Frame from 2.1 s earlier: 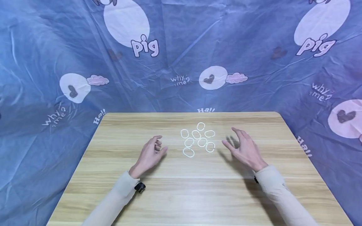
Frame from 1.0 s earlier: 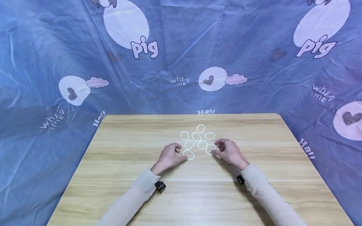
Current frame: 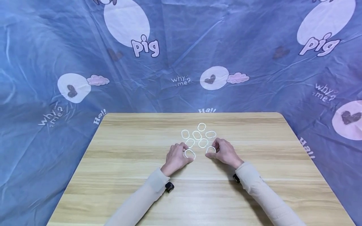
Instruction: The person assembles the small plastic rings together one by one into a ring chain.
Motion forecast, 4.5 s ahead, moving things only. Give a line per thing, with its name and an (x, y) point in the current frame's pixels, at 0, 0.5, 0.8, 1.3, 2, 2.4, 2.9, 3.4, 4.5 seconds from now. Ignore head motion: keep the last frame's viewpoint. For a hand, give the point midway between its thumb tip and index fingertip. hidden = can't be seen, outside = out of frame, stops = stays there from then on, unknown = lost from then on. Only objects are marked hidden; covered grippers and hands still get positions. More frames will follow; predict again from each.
white plastic ring: (190, 154) (190, 156) (190, 157) (190, 156) (187, 156) (186, 158) (190, 161) (191, 163) (193, 165)
white plastic ring: (211, 151) (210, 154) (209, 156) (208, 157) (207, 155) (205, 155) (202, 155) (199, 157) (197, 160)
right hand: (214, 153) (213, 156) (213, 154) (216, 155) (215, 154) (214, 153) (210, 155) (207, 156) (204, 160)

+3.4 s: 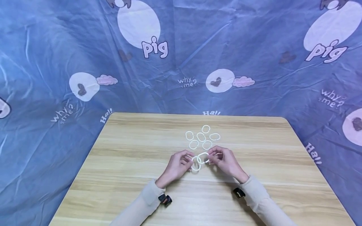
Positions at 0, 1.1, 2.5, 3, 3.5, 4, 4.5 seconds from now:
white plastic ring: (196, 164) (198, 166) (192, 174) (193, 179) (194, 180) (194, 180) (192, 177)
white plastic ring: (204, 158) (202, 161) (200, 164) (198, 168) (199, 169) (197, 169) (195, 166)
left hand: (198, 161) (200, 164) (196, 171) (194, 173) (200, 168) (198, 167) (196, 166)
right hand: (212, 158) (208, 161) (206, 162) (204, 165) (205, 165) (208, 156) (213, 144)

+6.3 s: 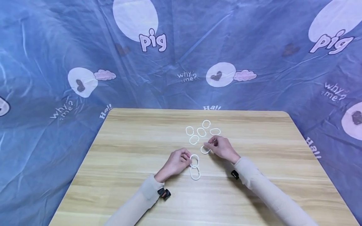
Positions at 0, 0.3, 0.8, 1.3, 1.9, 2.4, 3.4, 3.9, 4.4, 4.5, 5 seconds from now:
white plastic ring: (205, 149) (206, 150) (205, 149) (204, 150) (200, 156) (199, 157) (198, 154) (198, 154) (197, 156) stops
left hand: (195, 162) (195, 162) (195, 162) (196, 162) (197, 162) (196, 161) (196, 162) (196, 160) (198, 154) stops
right hand: (211, 146) (214, 147) (214, 147) (212, 149) (208, 155) (207, 156) (206, 152) (206, 153) (205, 153) (204, 153) (206, 150)

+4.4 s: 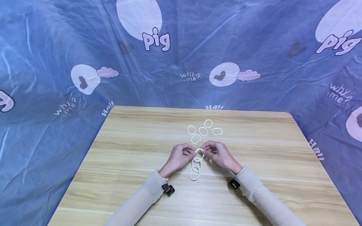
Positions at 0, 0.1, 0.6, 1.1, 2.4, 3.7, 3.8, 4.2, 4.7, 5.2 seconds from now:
white plastic ring: (196, 165) (196, 165) (196, 166) (197, 166) (197, 168) (200, 173) stops
white plastic ring: (217, 131) (217, 131) (217, 131) (217, 131) (216, 131) (220, 144) (221, 145) (218, 148) (214, 149) (209, 153)
left hand: (199, 154) (199, 154) (199, 156) (197, 157) (197, 158) (200, 163) stops
right hand: (206, 153) (206, 153) (208, 150) (215, 141) (221, 131) (223, 144) (223, 144) (226, 146) (223, 146) (218, 151)

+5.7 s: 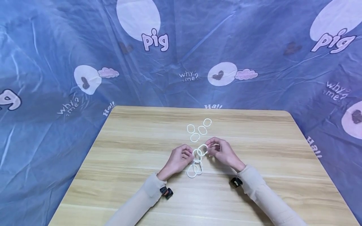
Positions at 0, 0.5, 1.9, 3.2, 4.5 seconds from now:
white plastic ring: (197, 156) (198, 156) (197, 156) (203, 164) (200, 161)
left hand: (197, 157) (198, 157) (198, 157) (202, 151) (197, 151)
right hand: (211, 149) (208, 151) (207, 146) (207, 150) (204, 139)

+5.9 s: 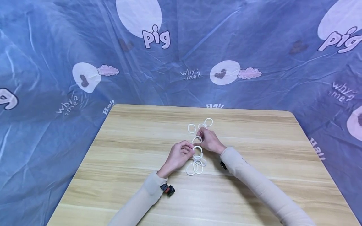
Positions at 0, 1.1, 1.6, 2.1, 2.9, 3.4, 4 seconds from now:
white plastic ring: (197, 141) (203, 145) (207, 145) (207, 144) (203, 147) (200, 147) (199, 148)
right hand: (200, 142) (210, 144) (215, 143) (214, 143) (210, 146) (207, 146) (206, 147)

